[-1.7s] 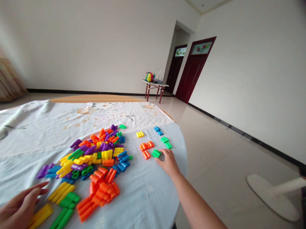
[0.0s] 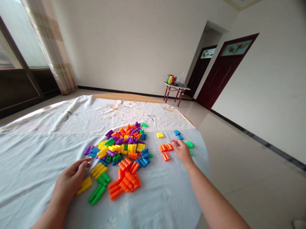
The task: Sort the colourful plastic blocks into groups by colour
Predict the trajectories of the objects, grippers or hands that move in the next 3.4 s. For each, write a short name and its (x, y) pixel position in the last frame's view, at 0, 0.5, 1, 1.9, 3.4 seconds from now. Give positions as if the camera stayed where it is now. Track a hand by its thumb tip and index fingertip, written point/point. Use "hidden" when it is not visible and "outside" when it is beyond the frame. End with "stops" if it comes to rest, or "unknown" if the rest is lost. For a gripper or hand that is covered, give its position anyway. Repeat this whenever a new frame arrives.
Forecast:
purple plastic block: hidden (133, 141) (127, 156) (130, 165) (157, 167)
left hand: (88, 162)/(91, 160) (87, 163)/(91, 160) (88, 162)/(91, 160) (88, 163)/(91, 160) (111, 169)/(111, 159)
right hand: (174, 142)/(172, 141) (130, 143)/(130, 136) (132, 159)/(123, 157) (124, 174)/(125, 162) (153, 176)/(155, 161)

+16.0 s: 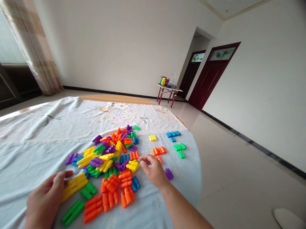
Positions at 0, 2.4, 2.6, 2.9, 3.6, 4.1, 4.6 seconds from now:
orange plastic block: (126, 183) (132, 191) (135, 188) (144, 190) (148, 198) (150, 188) (157, 177)
right hand: (142, 162)/(139, 160) (131, 194)/(124, 188) (135, 191)/(126, 183) (148, 187)/(146, 185) (154, 202)/(145, 194) (154, 195)/(149, 183) (160, 184)/(156, 173)

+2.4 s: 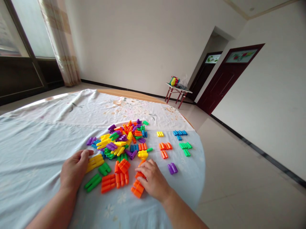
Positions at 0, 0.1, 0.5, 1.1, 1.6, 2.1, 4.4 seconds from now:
orange plastic block: (141, 174) (143, 173) (151, 176) (154, 183) (157, 174) (163, 166) (168, 152)
left hand: (88, 151)/(91, 153) (87, 152)/(91, 153) (88, 152)/(91, 152) (87, 152)/(90, 152) (109, 140)/(105, 135) (129, 148)/(129, 144) (95, 149)/(98, 150)
right hand: (139, 177)/(133, 171) (143, 175)/(136, 167) (154, 174)/(152, 172) (158, 188)/(151, 179) (159, 181)/(156, 170) (165, 172)/(162, 163) (172, 155)/(171, 152)

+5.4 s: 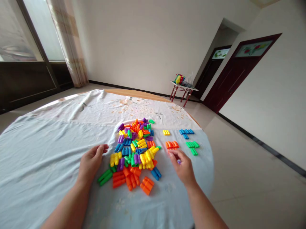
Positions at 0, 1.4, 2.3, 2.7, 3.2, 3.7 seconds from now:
yellow plastic block: (153, 153) (154, 155) (156, 160) (157, 159) (157, 157) (170, 127)
right hand: (173, 154)/(169, 152) (161, 158)/(156, 153) (156, 163)/(159, 159) (161, 164)/(160, 157) (162, 162)/(160, 156) (172, 128)/(171, 125)

